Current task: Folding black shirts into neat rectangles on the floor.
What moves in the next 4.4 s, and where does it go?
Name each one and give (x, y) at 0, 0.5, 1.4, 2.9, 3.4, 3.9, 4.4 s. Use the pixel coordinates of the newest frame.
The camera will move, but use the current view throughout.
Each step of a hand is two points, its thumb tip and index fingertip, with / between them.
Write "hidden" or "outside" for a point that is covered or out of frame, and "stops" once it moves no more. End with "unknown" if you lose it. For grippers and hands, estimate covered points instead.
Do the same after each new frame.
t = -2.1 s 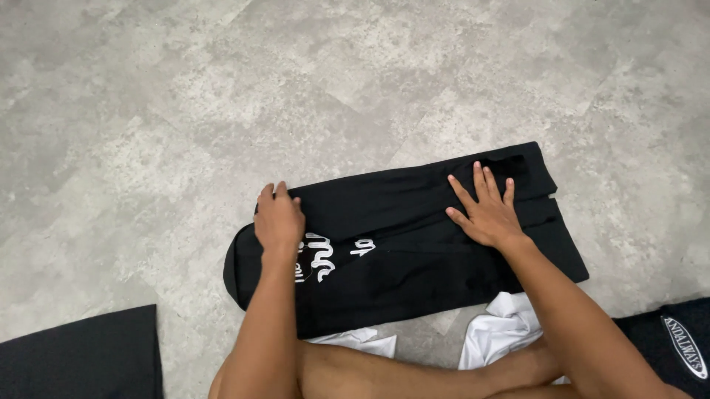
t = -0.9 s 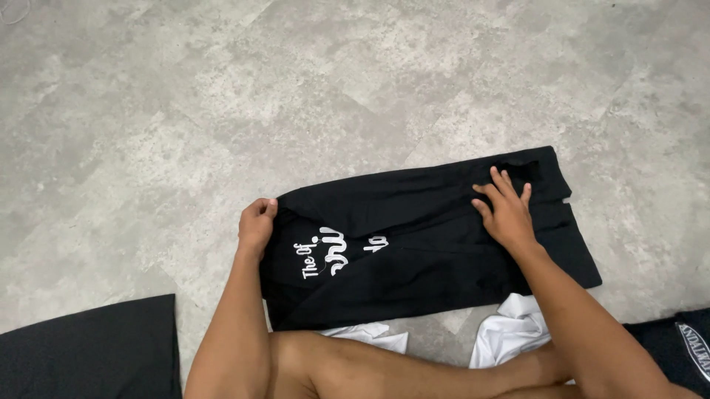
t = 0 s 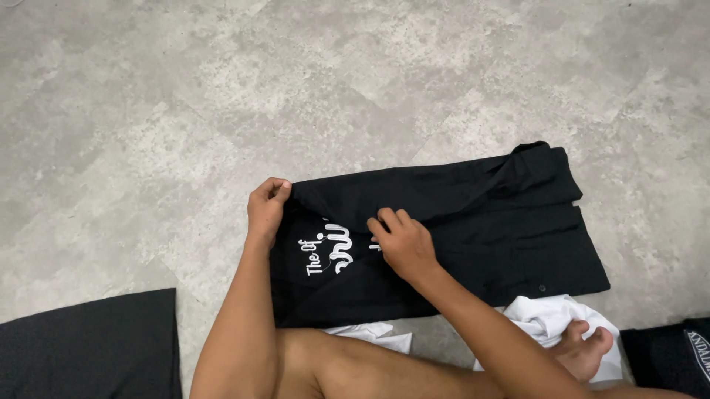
black collared shirt with white logos: (430, 238) (427, 239) (431, 236) (422, 238) (415, 236) (413, 242) (429, 239)
left hand: (287, 183)/(294, 188) (300, 181)/(301, 198) (332, 190)/(329, 195) (365, 208)/(317, 184) (361, 204)/(313, 177) (449, 183)/(460, 147) (518, 168)/(512, 168)
right hand: (372, 231)/(374, 225) (383, 243)/(379, 241) (380, 249)/(367, 225) (533, 221)/(533, 201) (565, 267)/(583, 256) (560, 266)/(576, 264) (571, 259)/(581, 248)

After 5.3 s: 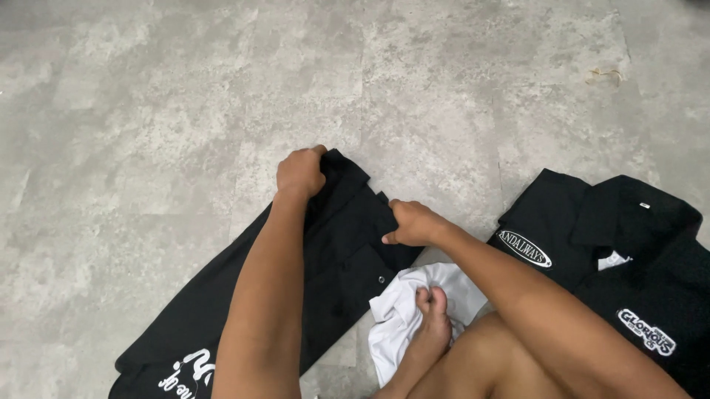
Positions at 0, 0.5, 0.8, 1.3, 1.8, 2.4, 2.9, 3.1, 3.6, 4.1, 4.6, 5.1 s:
black collared shirt with white logos: (291, 294) (255, 311) (237, 324) (236, 337) (239, 336) (238, 333) (234, 335) (234, 334) (232, 337) (240, 331) stops
left hand: (313, 173)/(325, 152) (282, 190)/(291, 155) (247, 222)/(259, 213) (244, 222)/(248, 218) (275, 221)/(274, 206) (277, 220)/(279, 212) (266, 236)/(275, 223) (258, 246)/(272, 244) (312, 231)/(297, 225) (309, 240)/(313, 236) (308, 246)/(316, 240) (298, 253)/(313, 243)
right hand: (383, 243)/(391, 211) (356, 261)/(342, 237) (335, 296)/(314, 273) (303, 329)/(296, 297) (306, 334)/(291, 292) (294, 311)/(282, 281) (303, 288)/(297, 288) (317, 275)/(321, 274) (317, 269)/(326, 247) (328, 247)/(328, 243) (335, 240)/(330, 231) (325, 246)/(322, 240)

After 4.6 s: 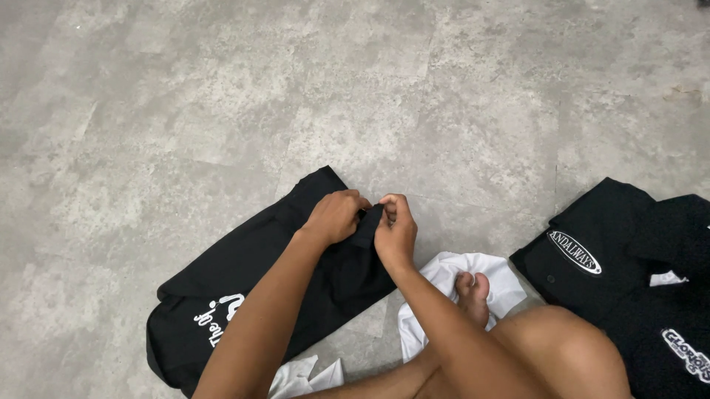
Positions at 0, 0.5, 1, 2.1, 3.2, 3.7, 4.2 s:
black collared shirt with white logos: (280, 283) (281, 281) (282, 281) (280, 283) (292, 284) (306, 263) (294, 278)
left hand: (356, 215)/(364, 211) (346, 220)/(360, 213) (351, 235)/(358, 227) (332, 236)/(327, 241) (340, 180)/(353, 175) (337, 155)/(345, 155) (247, 219)/(266, 225)
right hand: (385, 213)/(383, 204) (371, 219)/(370, 213) (377, 217)/(376, 213) (339, 255)/(343, 259) (383, 257)/(401, 226) (394, 253)/(380, 216) (330, 312)/(314, 284)

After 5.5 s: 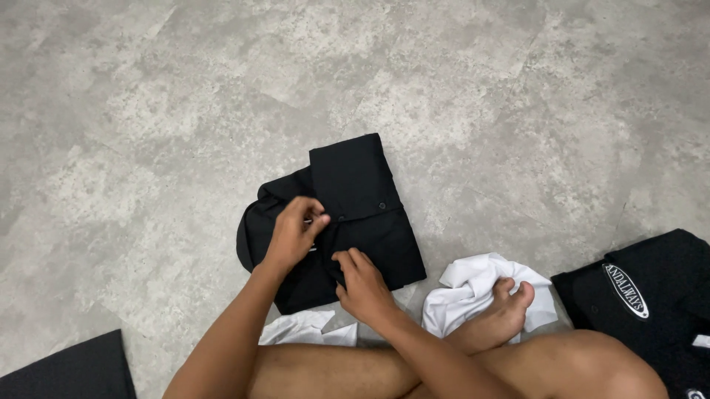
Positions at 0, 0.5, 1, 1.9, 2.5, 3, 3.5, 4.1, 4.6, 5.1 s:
black collared shirt with white logos: (335, 225) (334, 223) (333, 224) (322, 218) (335, 212) (329, 210) (325, 213) (342, 218) (338, 223) (329, 223)
left hand: (327, 216)/(321, 208) (333, 236)/(328, 232) (320, 232)/(314, 221) (298, 212)/(305, 213) (309, 212)/(315, 215) (289, 211)/(295, 212) (293, 212)/(278, 213) (303, 219)/(299, 221) (288, 222)/(291, 224) (284, 222)/(281, 218)
right hand: (342, 285)/(333, 258) (338, 285)/(326, 275) (338, 283)/(324, 269) (354, 249)/(374, 206) (403, 218)/(408, 204) (379, 219)/(396, 205) (378, 227)/(391, 208) (402, 232)/(408, 215) (388, 204)/(402, 200) (330, 260)/(331, 223)

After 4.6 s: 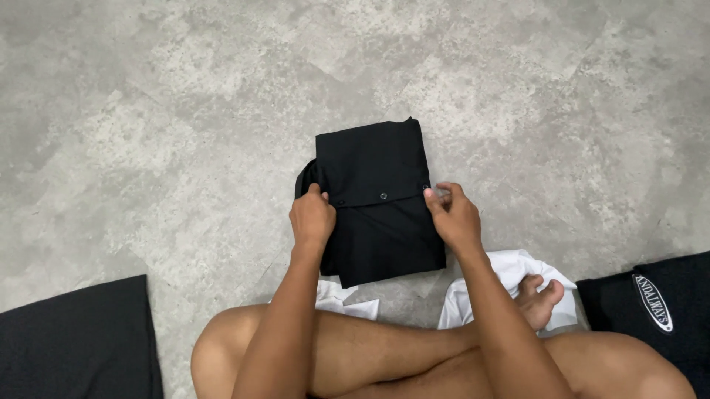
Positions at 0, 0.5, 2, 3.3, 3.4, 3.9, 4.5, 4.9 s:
black collared shirt with white logos: (372, 203) (363, 202) (370, 200) (361, 205) (358, 207) (356, 216) (380, 210) (375, 217)
left hand: (321, 196)/(322, 199) (317, 195)/(314, 191) (438, 171)/(412, 130) (428, 168)/(415, 140) (420, 168)/(407, 139) (381, 183)/(412, 167) (419, 174)/(427, 168) (410, 205)/(417, 183)
right hand: (427, 190)/(439, 188) (363, 238)/(367, 201) (352, 255)/(350, 224) (352, 265)/(345, 237) (349, 268)/(343, 240) (411, 227)/(433, 207) (411, 218)/(430, 205) (413, 209)/(417, 203)

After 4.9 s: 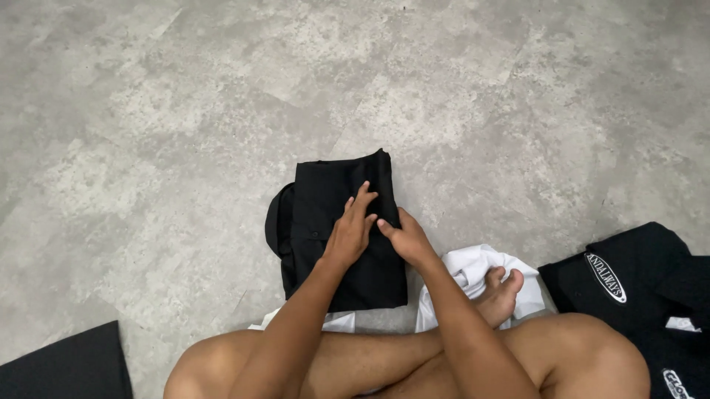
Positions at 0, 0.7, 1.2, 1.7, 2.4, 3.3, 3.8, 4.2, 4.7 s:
black collared shirt with white logos: (342, 231) (380, 200) (333, 204) (348, 207) (353, 220) (353, 225) stops
left hand: (373, 215)/(377, 193) (373, 212)/(363, 191) (304, 182)/(341, 167) (251, 193)/(301, 186) (291, 187)/(287, 194) (279, 196)/(280, 194) (277, 199)/(277, 195) (286, 198)/(286, 191) (282, 189)/(282, 202)
right hand: (376, 218)/(381, 212) (417, 200)/(426, 186) (329, 255)/(311, 253) (363, 250)/(334, 242) (392, 202)/(406, 199) (393, 196)/(422, 155) (402, 190)/(411, 171) (404, 185)/(411, 187) (405, 189)/(416, 185)

